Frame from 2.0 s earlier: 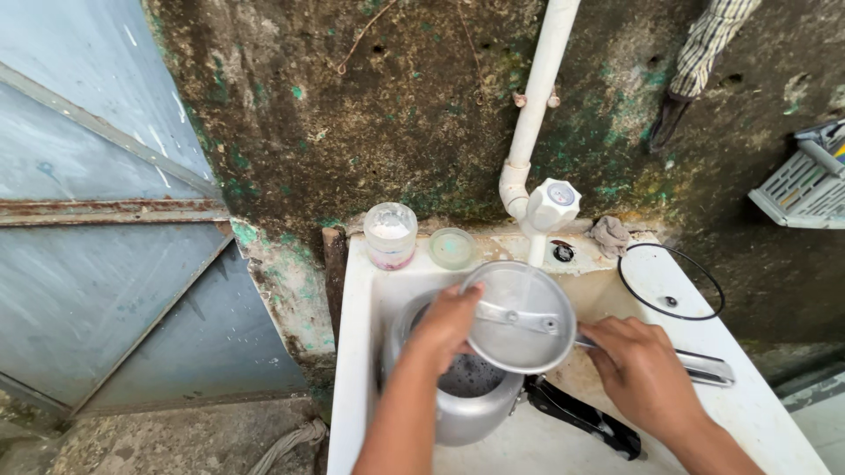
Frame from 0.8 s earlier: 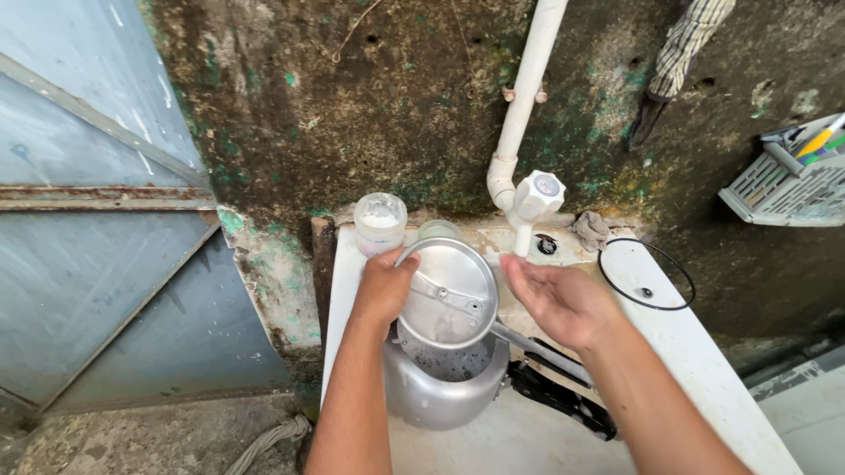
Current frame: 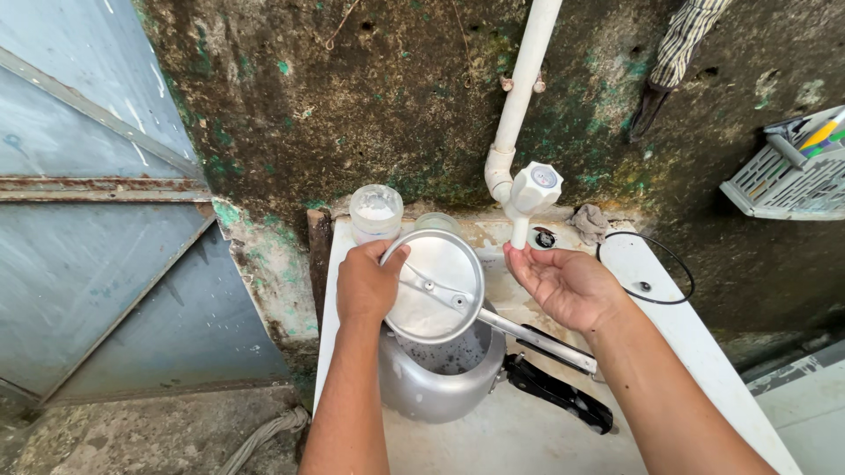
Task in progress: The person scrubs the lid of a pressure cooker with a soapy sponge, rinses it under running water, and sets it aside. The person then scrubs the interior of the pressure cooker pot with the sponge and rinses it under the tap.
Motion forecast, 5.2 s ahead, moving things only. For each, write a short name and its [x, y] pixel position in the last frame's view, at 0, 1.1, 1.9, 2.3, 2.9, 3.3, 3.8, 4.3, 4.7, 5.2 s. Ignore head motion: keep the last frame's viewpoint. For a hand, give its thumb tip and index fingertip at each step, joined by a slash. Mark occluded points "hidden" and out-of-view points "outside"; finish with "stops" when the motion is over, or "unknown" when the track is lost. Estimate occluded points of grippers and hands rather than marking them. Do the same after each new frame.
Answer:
aluminium pressure cooker lid with black handle: [433, 288] [403, 254] [369, 268] [377, 241] [383, 248] [386, 252] [411, 239] [407, 242] [400, 246] [403, 235]
left hand: [406, 248]/[399, 246] [363, 237]/[363, 212] [373, 243]/[369, 227] [357, 260]/[364, 253] [488, 265]/[491, 256] [479, 263]/[480, 261] [483, 269]/[479, 257] [477, 275]/[477, 265] [477, 269]/[482, 261] [477, 268]/[470, 260]
right hand: [535, 249]/[513, 247] [515, 311]/[527, 314] [484, 307]/[497, 299] [487, 291]/[502, 286] [496, 297]/[503, 286] [518, 262]/[503, 254] [542, 262]/[516, 262] [529, 249]/[506, 252] [505, 315]/[498, 285] [513, 292]/[521, 279]

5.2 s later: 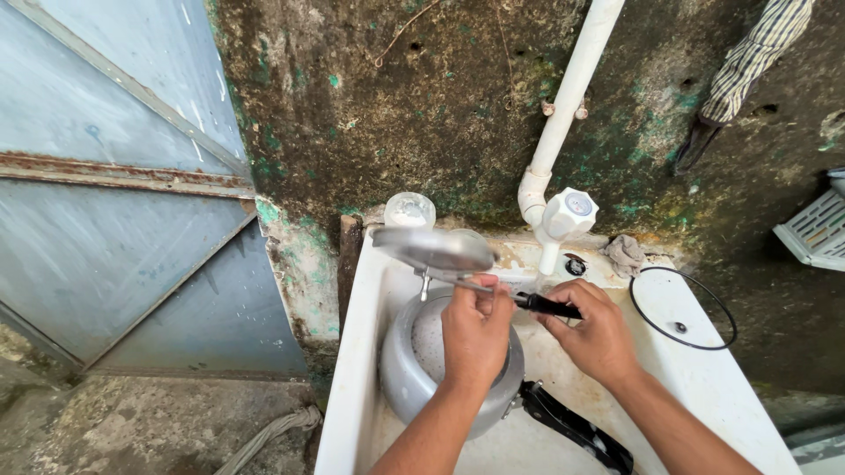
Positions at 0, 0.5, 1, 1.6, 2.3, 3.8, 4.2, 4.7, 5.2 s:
aluminium pressure cooker lid with black handle: [434, 251] [426, 268] [413, 259] [418, 247] [435, 268] [469, 265] [491, 288] [503, 304] [494, 297]
left hand: [504, 291]/[498, 283] [514, 294]/[507, 284] [508, 284]/[516, 284] [486, 283]/[494, 279] [504, 294]/[515, 279] [516, 310]/[510, 295] [527, 335]/[526, 317] [548, 346]/[549, 326] [546, 340]/[557, 316]
right hand: [539, 320]/[549, 307] [535, 312]/[550, 296] [535, 318]/[542, 293] [528, 316]/[532, 293] [552, 324]/[552, 304] [579, 338]/[579, 331] [586, 348]/[595, 345] [600, 343]/[611, 337] [576, 350]/[590, 349]

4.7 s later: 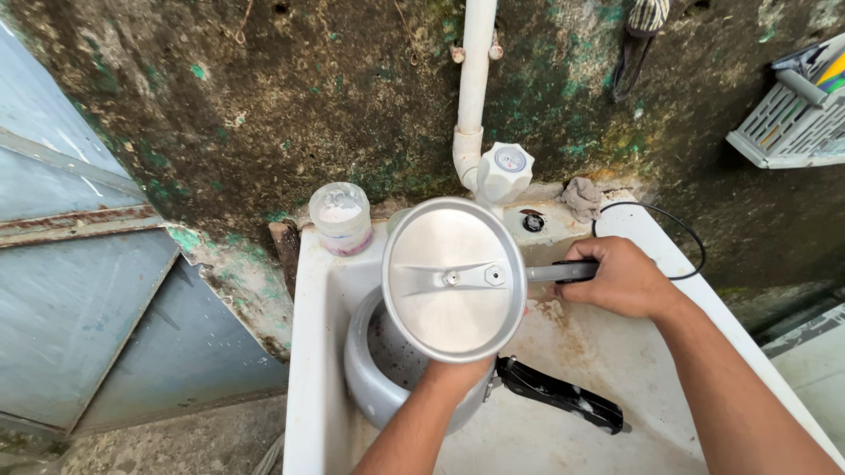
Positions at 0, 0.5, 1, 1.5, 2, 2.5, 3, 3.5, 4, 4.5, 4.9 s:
aluminium pressure cooker lid with black handle: [454, 278] [441, 275] [420, 230] [422, 245] [432, 255] [412, 262] [450, 255] [439, 243] [415, 233] [400, 222] [355, 215]
left hand: [507, 313]/[505, 291] [500, 310]/[507, 281] [477, 265]/[495, 260] [505, 281]/[511, 298] [527, 315]/[503, 295] [526, 299]/[503, 278] [511, 281]/[512, 278] [491, 271]/[482, 282] [456, 266]/[455, 267] [441, 254]/[450, 261] [426, 260]/[376, 242]
right hand: [560, 297]/[569, 288] [536, 310]/[550, 306] [540, 300]/[553, 297] [551, 306]/[564, 310] [559, 304]/[575, 306] [548, 330]/[576, 334] [549, 335]/[549, 324] [512, 258]/[501, 243] [501, 257]/[483, 255] [495, 314]/[492, 286] [516, 286]/[502, 256]

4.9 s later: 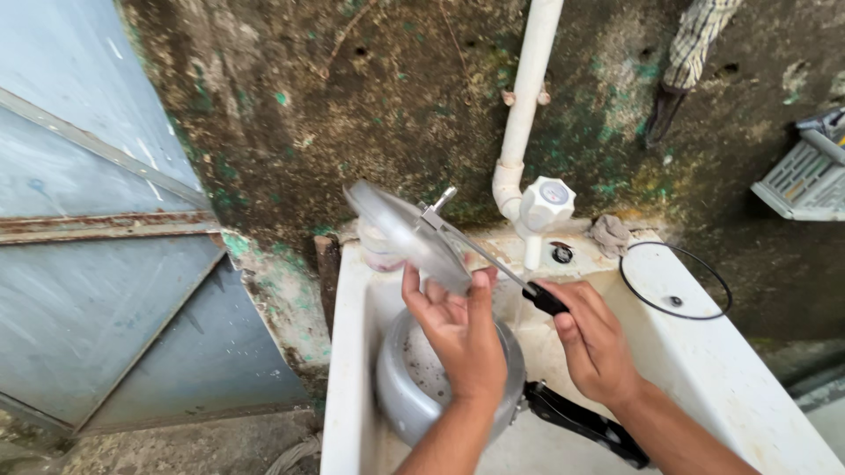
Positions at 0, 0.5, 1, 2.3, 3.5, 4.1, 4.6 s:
aluminium pressure cooker lid with black handle: [409, 237] [388, 235] [318, 246] [235, 261] [248, 322] [265, 317] [321, 270]
left hand: [477, 284]/[427, 263] [457, 264]/[468, 250] [473, 270]/[473, 258] [424, 251]/[430, 251] [428, 264]/[435, 260] [434, 265]/[441, 264] [461, 271]/[466, 268]
right hand: [559, 315]/[545, 285] [530, 318]/[515, 318] [529, 282]/[512, 283] [516, 308]/[498, 299] [510, 246]/[507, 252] [525, 268]/[513, 262] [520, 275]/[505, 273]

